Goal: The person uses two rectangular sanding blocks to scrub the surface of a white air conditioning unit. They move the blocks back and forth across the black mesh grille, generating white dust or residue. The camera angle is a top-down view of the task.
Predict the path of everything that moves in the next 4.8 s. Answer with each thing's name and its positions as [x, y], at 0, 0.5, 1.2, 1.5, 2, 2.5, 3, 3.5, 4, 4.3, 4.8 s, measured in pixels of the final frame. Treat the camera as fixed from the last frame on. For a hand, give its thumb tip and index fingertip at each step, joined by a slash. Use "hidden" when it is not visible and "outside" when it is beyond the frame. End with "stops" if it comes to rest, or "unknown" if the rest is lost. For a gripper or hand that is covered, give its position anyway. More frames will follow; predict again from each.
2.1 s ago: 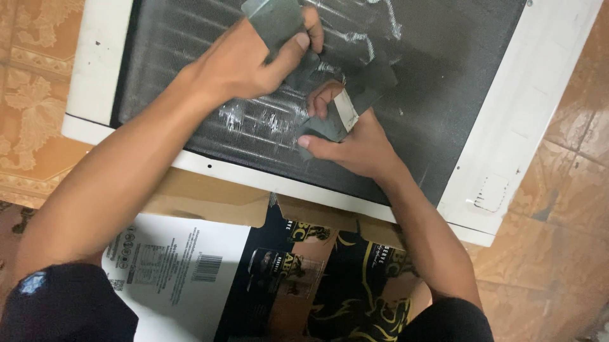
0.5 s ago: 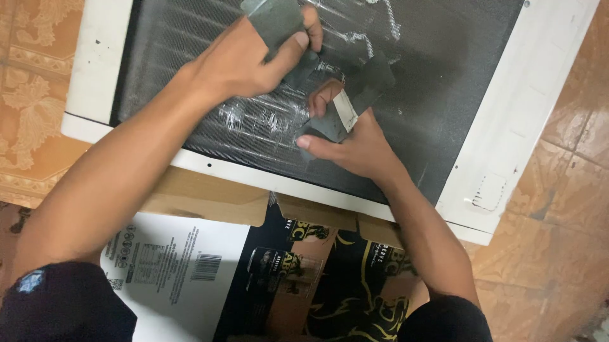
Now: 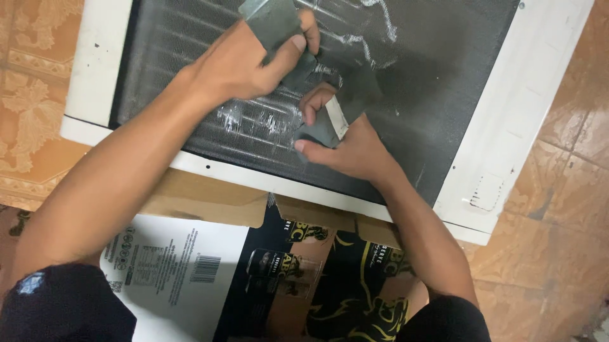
plain grey rectangular metal plate: [279, 34] [277, 34] [279, 34] [277, 33] [279, 33] [278, 32] [264, 36] [253, 64] [260, 76] [269, 74] [252, 77]
grey metal plate with white tape band: [338, 113] [349, 107] [340, 113] [356, 103] [344, 110] [337, 113] [422, 82] [412, 82] [392, 101] [385, 98] [451, 85]
left hand: [293, 43]/[311, 48] [291, 44]/[309, 48] [294, 43]/[310, 47] [292, 44]/[308, 47] [292, 42]/[310, 47] [292, 42]/[309, 47] [287, 45]/[306, 45] [280, 67]/[291, 58] [294, 97]/[306, 75] [300, 95]/[307, 89] [293, 86]/[298, 67]
right hand: [300, 149]/[312, 129] [305, 139]/[326, 120] [301, 146]/[321, 129] [308, 136]/[329, 116] [305, 144]/[323, 126] [299, 150]/[318, 128] [363, 98]/[394, 68] [377, 90]/[394, 70] [363, 110]/[367, 89] [362, 112]/[358, 93] [412, 78]/[419, 73]

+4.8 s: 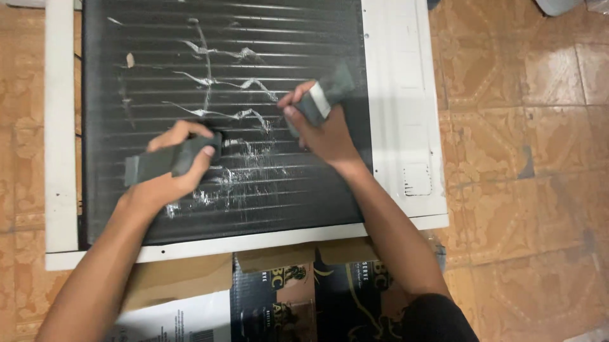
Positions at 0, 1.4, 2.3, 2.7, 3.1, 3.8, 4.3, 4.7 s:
plain grey rectangular metal plate: [174, 159] [153, 102] [140, 98] [165, 104] [164, 105] [160, 101] [139, 97] [148, 99]
grey metal plate with white tape band: [320, 100] [302, 115] stops
left hand: [209, 152]/[209, 137] [191, 105]/[188, 87] [184, 93]/[184, 94] [199, 108]/[197, 92] [199, 107]/[196, 92] [197, 104]/[194, 89] [180, 87]/[186, 89] [183, 99]/[171, 86]
right hand: [286, 108]/[292, 103] [281, 118]/[283, 98] [277, 117]/[279, 99] stops

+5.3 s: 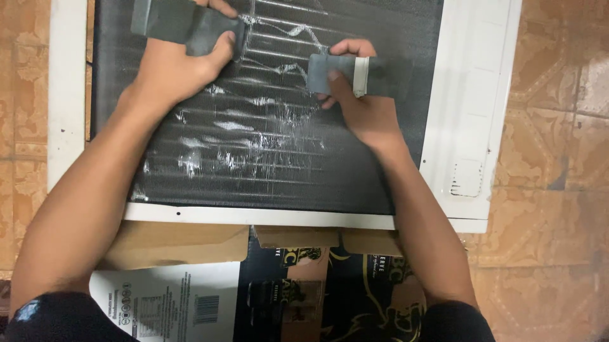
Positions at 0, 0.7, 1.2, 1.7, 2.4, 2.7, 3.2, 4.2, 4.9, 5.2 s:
plain grey rectangular metal plate: [188, 26] [225, 60] [232, 61] [233, 63] stops
grey metal plate with white tape band: [361, 76] [366, 87] [364, 103] [361, 97] [366, 92] [361, 96] [364, 95] [359, 97] stops
left hand: [226, 40]/[227, 15] [257, 83]/[268, 80] [261, 80]/[269, 80] [261, 79]/[268, 79] stops
right hand: [333, 75]/[335, 51] [325, 112]/[342, 92] [341, 136]/[337, 120] [336, 126]/[335, 112] [339, 125]/[339, 106] [336, 126]/[335, 108] stops

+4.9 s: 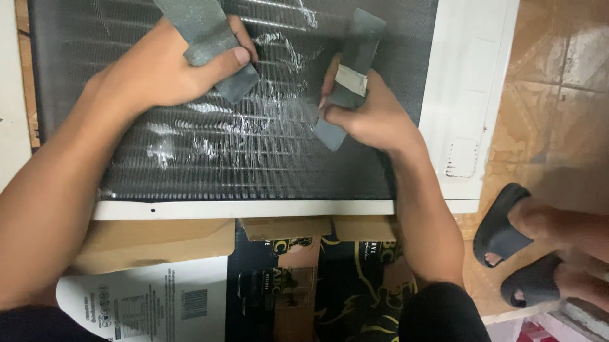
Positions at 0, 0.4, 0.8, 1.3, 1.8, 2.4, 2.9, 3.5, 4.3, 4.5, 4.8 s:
plain grey rectangular metal plate: [207, 39] [208, 40] [215, 45] [212, 51] [215, 52] [209, 49] [189, 52] [135, 128] [135, 134] [136, 130] [144, 133]
grey metal plate with white tape band: [351, 80] [350, 82] [367, 75] [322, 107] [318, 111] [328, 98] [328, 89] [329, 83] [340, 90] [307, 100] [272, 103]
left hand: [237, 59]/[246, 52] [239, 58]/[244, 54] [239, 61]/[246, 57] [235, 58]/[245, 57] [235, 58]/[245, 54] [233, 67]/[244, 59] [224, 84]/[230, 83] [183, 118]/[192, 105] [179, 119]/[183, 106] [181, 119]/[192, 118] [189, 127]/[203, 126]
right hand: [329, 114]/[325, 94] [326, 112]/[324, 96] [327, 113]/[338, 85] [299, 142]/[302, 121] [304, 145]/[299, 124] [296, 128]/[292, 94] [291, 112]/[294, 87] [296, 116]/[297, 76] [309, 117]/[308, 86] [276, 126]/[269, 105] [247, 134]/[238, 114]

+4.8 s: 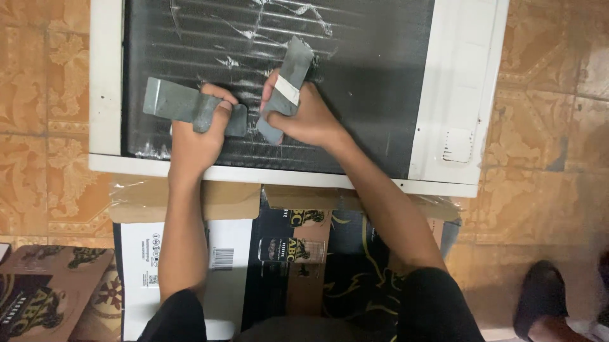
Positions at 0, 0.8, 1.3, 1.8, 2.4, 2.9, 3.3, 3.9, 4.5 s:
plain grey rectangular metal plate: [195, 108] [202, 110] [201, 108] [203, 108] [204, 110] [209, 108] [208, 108] [200, 104] [204, 109]

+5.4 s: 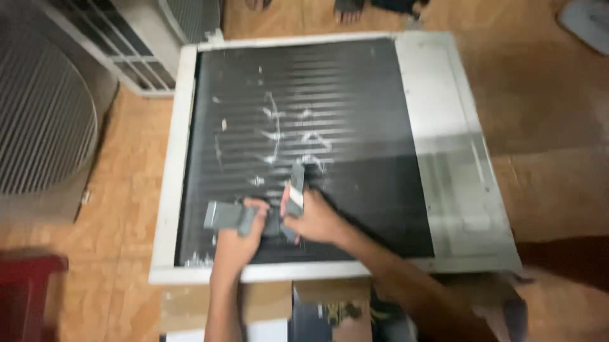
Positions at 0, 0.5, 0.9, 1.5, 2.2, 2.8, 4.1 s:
plain grey rectangular metal plate: [243, 219] [248, 207] stops
grey metal plate with white tape band: [295, 199] [299, 189] [298, 188] [312, 178] stops
left hand: [261, 216]/[266, 212] [267, 206]/[272, 203] [264, 201]/[270, 199] [265, 207]/[267, 199] stops
right hand: [275, 223]/[284, 214] [288, 206]/[285, 191] [290, 204]/[286, 189] [301, 193]/[296, 177] [298, 192]/[293, 173] [300, 192]/[294, 173] [296, 193]/[295, 186]

